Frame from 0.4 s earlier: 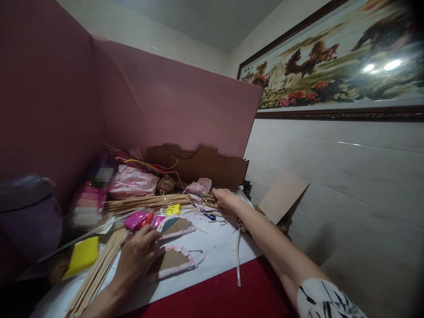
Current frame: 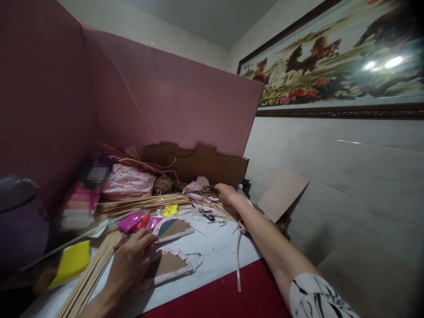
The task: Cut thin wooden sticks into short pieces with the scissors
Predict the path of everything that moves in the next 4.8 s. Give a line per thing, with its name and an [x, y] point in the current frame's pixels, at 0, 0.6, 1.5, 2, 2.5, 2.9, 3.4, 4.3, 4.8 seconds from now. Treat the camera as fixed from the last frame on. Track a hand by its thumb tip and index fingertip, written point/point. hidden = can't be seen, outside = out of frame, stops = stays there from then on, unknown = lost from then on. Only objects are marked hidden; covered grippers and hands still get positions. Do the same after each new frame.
plain cardboard half-circle with pink trim: [167, 266] [167, 266] [167, 266] [167, 266] [167, 266] [167, 266] [167, 266] [202, 226] [204, 223]
small bunch of short wooden sticks: [219, 210] [220, 210] [219, 210] [217, 199] [216, 190] [188, 222] [155, 239] [140, 234] [144, 236]
left hand: [157, 247]/[159, 245] [159, 246]/[161, 245] [158, 247]/[161, 245] [159, 247]/[162, 247] [158, 247]/[160, 245] [160, 238]/[163, 230] [162, 229]/[161, 234] [150, 234]/[147, 238] [151, 235]/[146, 243]
right hand: [219, 193]/[215, 191] [229, 214]/[225, 213] [225, 209]/[221, 207] [221, 202]/[219, 202] [223, 189]/[219, 190] [184, 232]/[184, 230] [172, 241]/[169, 248] [203, 227]/[204, 230] [203, 222]/[208, 215]

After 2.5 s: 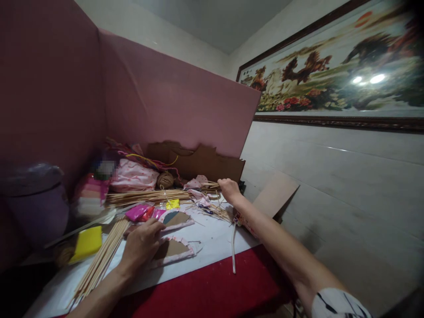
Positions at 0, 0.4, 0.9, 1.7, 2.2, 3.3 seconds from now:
plain cardboard half-circle with pink trim: [172, 250] [172, 250] [172, 250] [202, 217] [204, 215] [202, 218]
pink-trimmed cardboard half-circle with teal patch: [176, 219] [175, 221] [175, 220] [176, 220] [176, 220] [165, 224]
small bunch of short wooden sticks: [215, 186] [187, 215] [164, 228] [152, 223] [157, 224] [174, 221]
left hand: [165, 233]/[166, 232] [166, 224]/[168, 218] [171, 214]/[168, 220] [158, 220]/[154, 224] [159, 221]/[154, 229] [165, 224]/[162, 238]
right hand: [222, 186]/[218, 187] [188, 220]/[187, 219] [177, 227]/[174, 233] [203, 218]/[205, 220] [204, 214]/[207, 208] [170, 217]/[171, 222]

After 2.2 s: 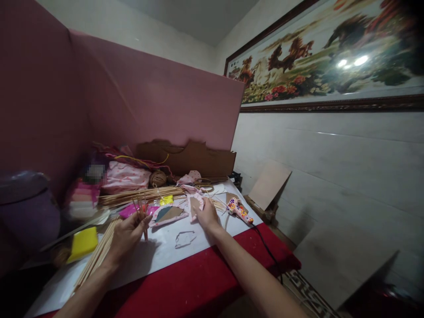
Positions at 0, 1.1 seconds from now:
pink-trimmed cardboard half-circle with teal patch: [168, 215] [157, 219]
small bunch of short wooden sticks: [144, 218] [164, 212]
left hand: [150, 217]/[146, 225] [156, 219]/[155, 233]
right hand: [195, 207]/[199, 201] [160, 212]/[161, 217]

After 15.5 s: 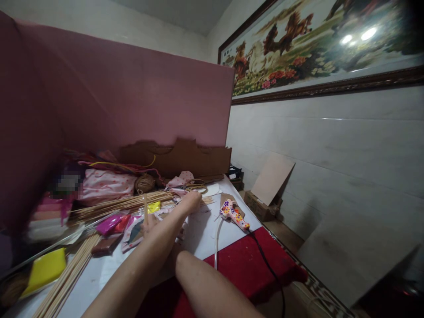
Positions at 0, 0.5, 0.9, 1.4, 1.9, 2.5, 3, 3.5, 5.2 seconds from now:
small bunch of short wooden sticks: [146, 212] [158, 207] [167, 203] [181, 197] [174, 200] [133, 230] [131, 227] [133, 225] [136, 228]
bundle of long wooden sticks: [70, 275] [70, 275] [70, 275] [70, 275] [70, 275] [70, 275] [70, 275] [70, 275] [74, 262]
left hand: [197, 204]/[199, 203] [202, 197]/[205, 198] [185, 180]/[189, 176] [140, 236]/[144, 226] [146, 226]/[153, 216] [130, 235]/[132, 241] [133, 232]/[132, 237] [136, 231]/[138, 236] [83, 270]/[80, 268]

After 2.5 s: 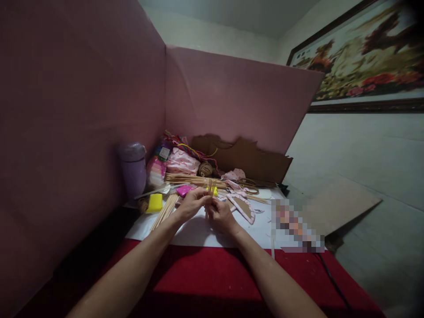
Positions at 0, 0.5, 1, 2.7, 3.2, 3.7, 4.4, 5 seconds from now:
small bunch of short wooden sticks: [211, 194] [208, 193] [208, 192] [208, 195] [209, 195] [208, 194] [216, 199] [221, 196]
bundle of long wooden sticks: [166, 212] [166, 212] [166, 212] [167, 202] [173, 213] [167, 192] [217, 204] [215, 205]
large yellow clay packet: [155, 203] [155, 203] [155, 203] [155, 203] [155, 203] [155, 203] [155, 203] [170, 205]
left hand: [213, 196]/[210, 202] [210, 196]/[208, 199] [209, 197]/[209, 201] [174, 208]/[169, 208] [166, 233]/[163, 236] [177, 200]/[173, 207] [214, 219]/[217, 220] [173, 221]/[177, 214]

